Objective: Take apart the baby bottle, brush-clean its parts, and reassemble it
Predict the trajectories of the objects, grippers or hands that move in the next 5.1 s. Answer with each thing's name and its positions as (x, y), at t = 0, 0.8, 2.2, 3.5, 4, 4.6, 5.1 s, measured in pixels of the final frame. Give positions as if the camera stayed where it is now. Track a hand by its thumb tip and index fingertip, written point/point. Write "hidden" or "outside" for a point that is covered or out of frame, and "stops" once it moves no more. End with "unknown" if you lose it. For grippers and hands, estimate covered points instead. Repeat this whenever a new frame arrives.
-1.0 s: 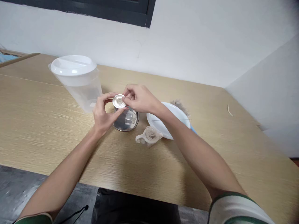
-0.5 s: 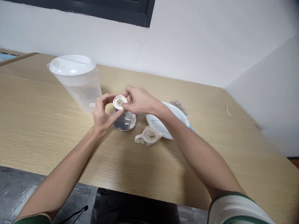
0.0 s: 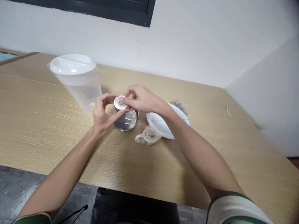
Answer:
white screw collar with silicone nipple: (121, 103) (150, 107) (158, 123) (154, 134) (153, 134) stops
left hand: (128, 112)/(113, 96) (142, 130)/(132, 100) (157, 142)/(154, 127) (156, 148)/(152, 125) (157, 145)/(152, 127) (156, 146)/(153, 126) (156, 147)/(153, 132)
right hand: (121, 99)/(127, 100) (150, 113)/(145, 104) (159, 129)/(154, 123) (155, 137)/(150, 131) (155, 139)/(149, 131) (162, 136)/(147, 143) (165, 134)/(148, 140)

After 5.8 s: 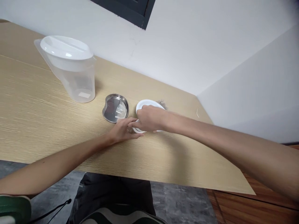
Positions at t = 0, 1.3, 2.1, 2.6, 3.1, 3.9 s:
clear baby bottle with white handles: (137, 130) (137, 130) (136, 129) (136, 129) (133, 128) (138, 136)
left hand: (142, 135)/(138, 126) (146, 134)/(140, 118) (146, 134)/(141, 123) (145, 136)/(140, 119) (141, 134)/(138, 119) (144, 134)/(139, 116)
right hand: (129, 126)/(143, 128) (130, 127)/(140, 128) (146, 128)/(143, 129) (138, 126)/(144, 125) (140, 131)/(137, 129) (144, 131)/(140, 122)

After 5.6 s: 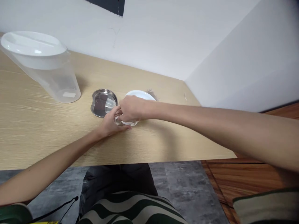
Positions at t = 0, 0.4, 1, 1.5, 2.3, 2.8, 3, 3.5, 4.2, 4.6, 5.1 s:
white screw collar with silicone nipple: hidden (128, 116) (127, 112) (131, 116) (128, 117) (126, 117) (128, 116) (128, 112) (132, 122) (130, 120) (127, 113)
clear baby bottle with white handles: (125, 123) (127, 122) (127, 127) (129, 121) (127, 121) (125, 120) (128, 120) (128, 127) (130, 125) (129, 122) (126, 117)
clear plastic bottle cap: (110, 105) (110, 105) (110, 105) (110, 105) (110, 105) (110, 105) (110, 105) (110, 105) (110, 105) (109, 104) (138, 91)
left hand: (131, 128)/(125, 109) (132, 128)/(127, 110) (131, 124)/(125, 108) (135, 129)/(127, 110) (133, 126)/(128, 112) (132, 126)/(125, 110) (132, 126)/(125, 109) (131, 122)/(125, 107) (135, 133)/(130, 116) (133, 130)/(129, 116) (132, 123)/(127, 111)
right hand: (120, 120)/(123, 118) (128, 112)/(136, 111) (130, 110)/(128, 111) (125, 124)/(128, 114) (133, 120)/(120, 120) (119, 121)/(129, 119) (123, 111)/(134, 111) (132, 111)/(125, 109) (119, 98)/(118, 94) (107, 106)/(110, 101) (135, 97)/(130, 87)

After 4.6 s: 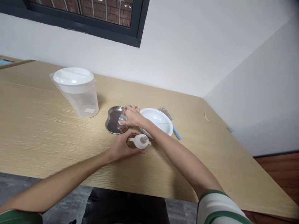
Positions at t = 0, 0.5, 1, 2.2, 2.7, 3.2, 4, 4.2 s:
white screw collar with silicone nipple: (142, 141) (140, 133) (140, 133) (139, 134) (140, 133) (140, 133) (139, 134) (137, 134)
clear baby bottle with white handles: (141, 143) (138, 137) (137, 137) (137, 137) (138, 137) (139, 137) (138, 138) (136, 138)
clear plastic bottle cap: (122, 121) (152, 114) (142, 131) (140, 133) (141, 132) (141, 131) (140, 131) (137, 131)
left hand: (145, 152)/(141, 136) (144, 144)/(139, 130) (144, 143)/(138, 130) (145, 143)/(139, 134) unknown
right hand: (120, 123)/(124, 118) (148, 120)/(143, 109) (144, 136)/(136, 131) (143, 138)/(134, 134) (142, 161)/(119, 150) unknown

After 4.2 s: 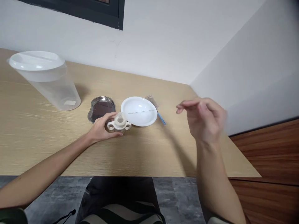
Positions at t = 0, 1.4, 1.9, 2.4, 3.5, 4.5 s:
left hand: (123, 134)/(119, 113) (98, 107)/(94, 119) unknown
right hand: (200, 115)/(192, 113) (172, 107)/(174, 108) (177, 106)/(173, 107) (170, 108)/(171, 107) unknown

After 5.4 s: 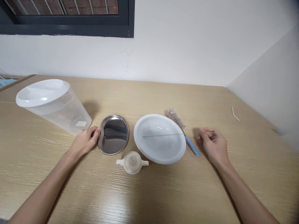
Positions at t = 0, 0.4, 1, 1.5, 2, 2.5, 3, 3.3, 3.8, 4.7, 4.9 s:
left hand: (101, 129)/(98, 138) (101, 129)/(99, 136) (96, 128)/(95, 133) (98, 129)/(97, 132) (99, 129)/(97, 133) (99, 129)/(97, 132) (99, 129)/(98, 132) (99, 129)/(98, 133) (99, 129)/(97, 132) (96, 127)/(94, 132) (96, 128)/(94, 132)
right hand: (198, 129)/(201, 131) (202, 130)/(204, 131) (209, 134)/(220, 131) (202, 156)/(215, 154) (199, 162)/(212, 158) (207, 168)/(211, 158) (207, 167)/(211, 158) (207, 167)/(210, 158) (207, 168)/(210, 157) (206, 169)/(209, 161) (206, 170)/(208, 160)

